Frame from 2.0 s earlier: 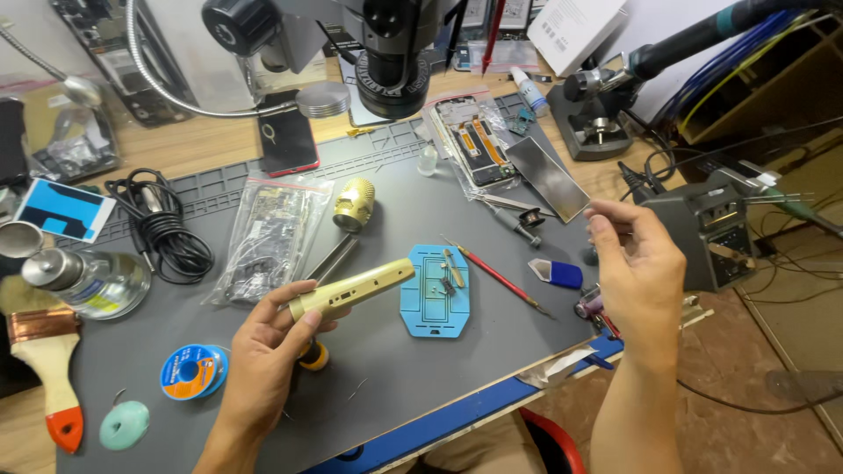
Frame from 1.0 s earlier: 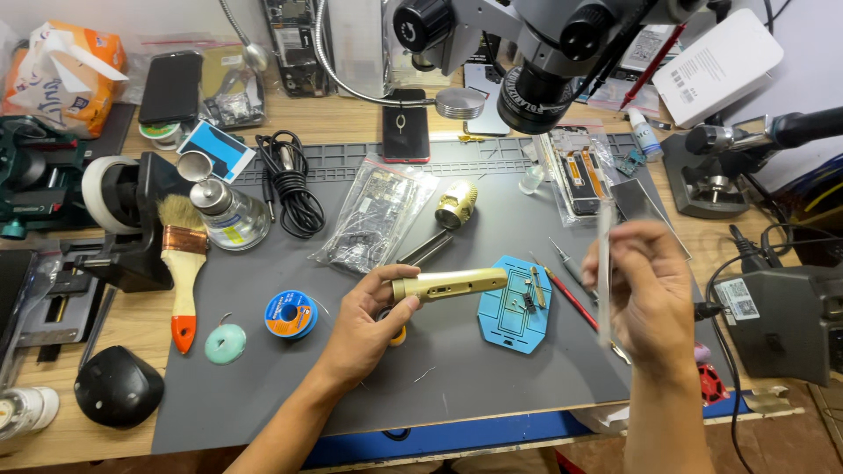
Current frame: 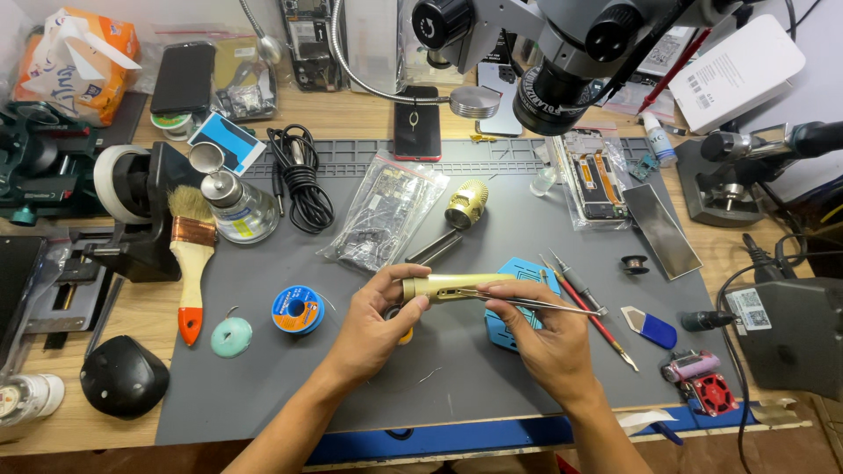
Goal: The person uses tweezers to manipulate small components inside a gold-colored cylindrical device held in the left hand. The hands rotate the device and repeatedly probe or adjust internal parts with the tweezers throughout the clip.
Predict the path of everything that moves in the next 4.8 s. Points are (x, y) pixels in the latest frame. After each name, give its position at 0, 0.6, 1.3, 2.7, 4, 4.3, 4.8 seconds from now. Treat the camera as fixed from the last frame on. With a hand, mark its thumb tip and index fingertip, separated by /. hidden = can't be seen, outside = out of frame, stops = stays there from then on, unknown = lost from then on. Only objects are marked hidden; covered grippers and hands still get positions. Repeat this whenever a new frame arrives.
metal tweezers: (537, 303) (519, 296) (524, 306) (513, 305) (514, 305) (516, 303) (524, 293)
right hand: (492, 304)/(491, 290) (486, 301)/(483, 287) (487, 307)/(486, 291) (475, 302)/(471, 287) (479, 304)/(474, 292) (480, 304)/(476, 291) (491, 291)/(487, 283)

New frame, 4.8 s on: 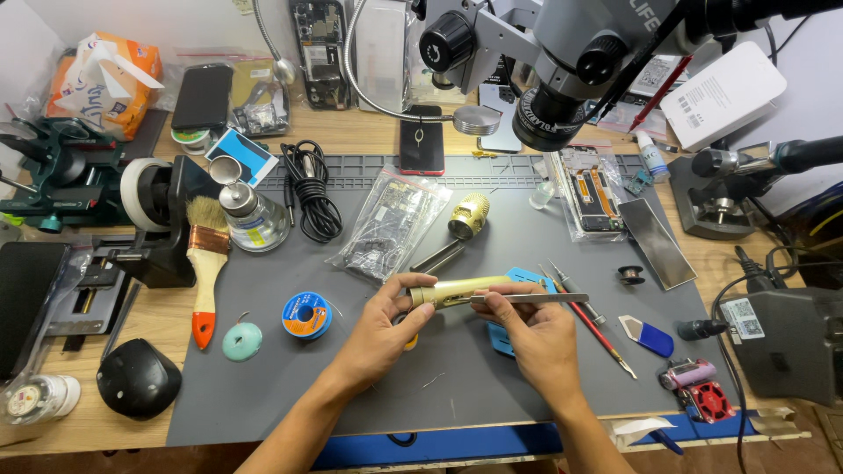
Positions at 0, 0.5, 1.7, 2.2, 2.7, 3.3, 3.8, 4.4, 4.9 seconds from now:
metal tweezers: (524, 299) (530, 306) (530, 313) (523, 313) (527, 311) (526, 310) (560, 303) (518, 279) (519, 282)
left hand: (431, 308)/(437, 287) (432, 310)/(439, 284) (434, 312)/(438, 283) (434, 315)/(440, 284) (408, 302)/(432, 274) (429, 294)/(426, 274) (419, 285)/(426, 268) (426, 297)/(433, 275) (425, 295)/(435, 276)
right hand: (493, 297)/(489, 291) (497, 299)/(496, 299) (495, 303)/(495, 301) (488, 303)/(483, 306) (493, 301)/(493, 300) (493, 300)/(493, 299) (544, 288)/(526, 273) (494, 275)/(494, 261) (495, 277)/(495, 263)

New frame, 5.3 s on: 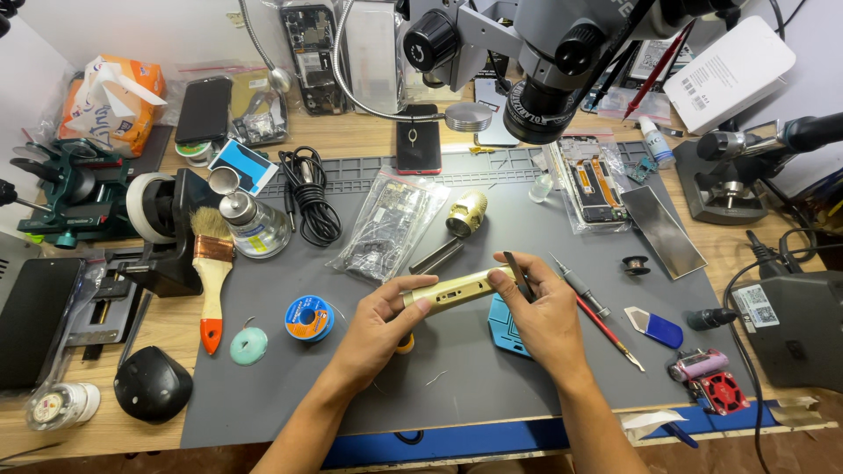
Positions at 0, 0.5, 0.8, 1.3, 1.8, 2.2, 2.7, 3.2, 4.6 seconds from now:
metal tweezers: (520, 278) (582, 262) (566, 293) (525, 331) (519, 320) (518, 317) (522, 313) (519, 319) (517, 311)
right hand: (494, 273)/(495, 258) (562, 262)/(551, 250) (540, 293)/(530, 285) (502, 332)/(516, 317) (494, 317)/(510, 305) (495, 312)/(507, 301) (498, 309)/(510, 301) (497, 315)/(504, 306) (499, 309)/(500, 302)

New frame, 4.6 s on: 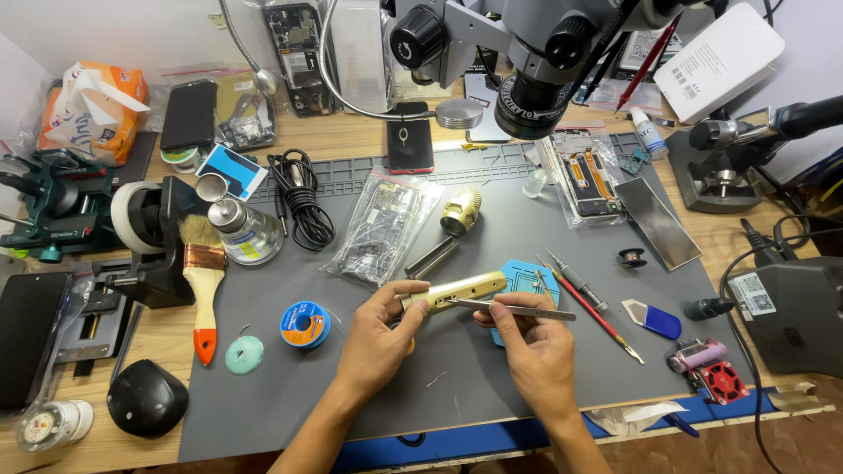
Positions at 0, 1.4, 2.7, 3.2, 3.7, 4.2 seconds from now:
gold cylindrical microphone body: (454, 294) (464, 296) (470, 295) stops
metal tweezers: (515, 309) (556, 298) (512, 273) stops
left hand: (422, 302)/(431, 291) (422, 298)/(437, 286) (421, 310)/(416, 294) (415, 296)/(448, 299) (426, 323)/(439, 313) (410, 312)/(427, 312)
right hand: (497, 308)/(498, 301) (546, 298)/(533, 281) (496, 306)/(498, 281) (499, 310)/(499, 287) stops

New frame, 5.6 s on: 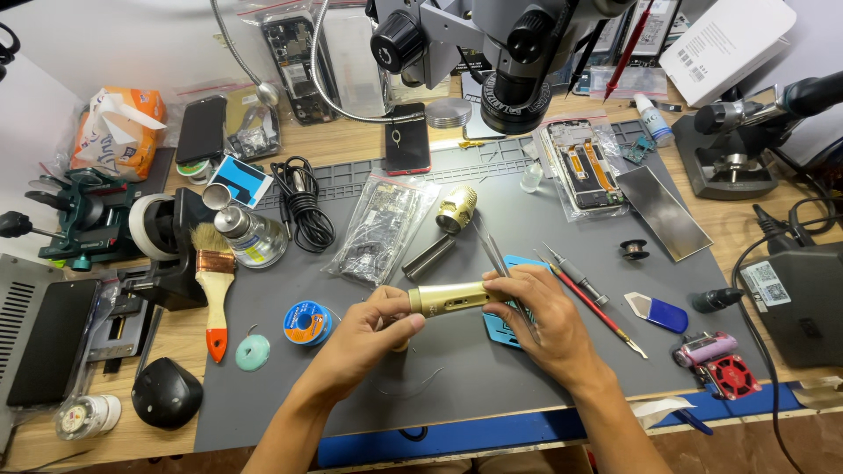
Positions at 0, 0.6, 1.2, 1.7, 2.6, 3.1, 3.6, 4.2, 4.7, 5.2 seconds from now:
gold cylindrical microphone body: (460, 296) (451, 304) (445, 307) (445, 311) (445, 318) stops
metal tweezers: (503, 273) (488, 276) (483, 278) (481, 279) (482, 282) (481, 283) (472, 278) (533, 336) (512, 344) (510, 351)
left hand: (420, 321)/(436, 312) (426, 323)/(434, 312) (424, 330)/(433, 320) (391, 340)/(405, 354) (405, 323)/(424, 333) (398, 355)/(430, 333) (412, 349)/(431, 345) (412, 343)/(429, 334) stops
right hand: (488, 308)/(488, 284) (476, 316)/(477, 293) (470, 318)/(474, 298) (473, 323)/(475, 302) (475, 330)/(476, 306) (475, 330)/(477, 309) (472, 334)/(469, 305) (518, 339)/(512, 329) (497, 364)/(517, 342) (491, 356)/(513, 347)

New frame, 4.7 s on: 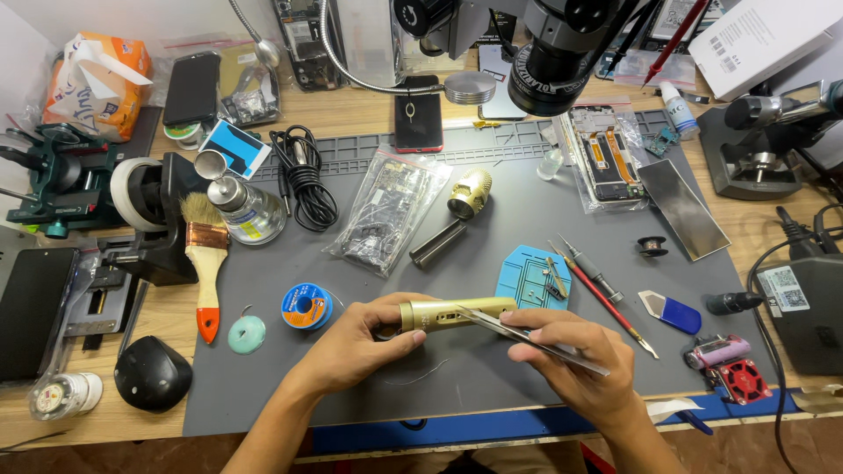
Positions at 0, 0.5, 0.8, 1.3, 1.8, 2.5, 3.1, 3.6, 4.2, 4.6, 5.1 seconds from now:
gold cylindrical microphone body: (458, 312) (458, 312) (459, 313) (464, 319) (469, 321) (470, 323) (475, 325) (475, 324) (458, 287) (445, 275) (443, 277)
metal tweezers: (533, 340) (529, 346) (528, 349) (537, 330) (535, 314) (556, 348) (545, 360) (533, 358) (508, 318) (504, 298) (498, 296)
left hand: (423, 335)/(443, 325) (425, 335)/(442, 326) (426, 337)/(444, 325) (431, 349)/(444, 331) (416, 360)/(448, 328) (439, 353)/(452, 343) (442, 358)/(459, 340) (443, 354)/(459, 337) (426, 315)/(441, 300) (417, 301)/(428, 286) (420, 299)/(429, 291)
right hand: (515, 359)/(539, 338) (507, 350)/(534, 343) (506, 353)/(532, 345) (519, 322)/(538, 321) (531, 296)/(558, 301) (535, 356)/(571, 345) (517, 366)/(552, 351) (506, 357)/(533, 345) (485, 322)/(495, 306) (482, 300)/(492, 289) (481, 304)/(486, 288)

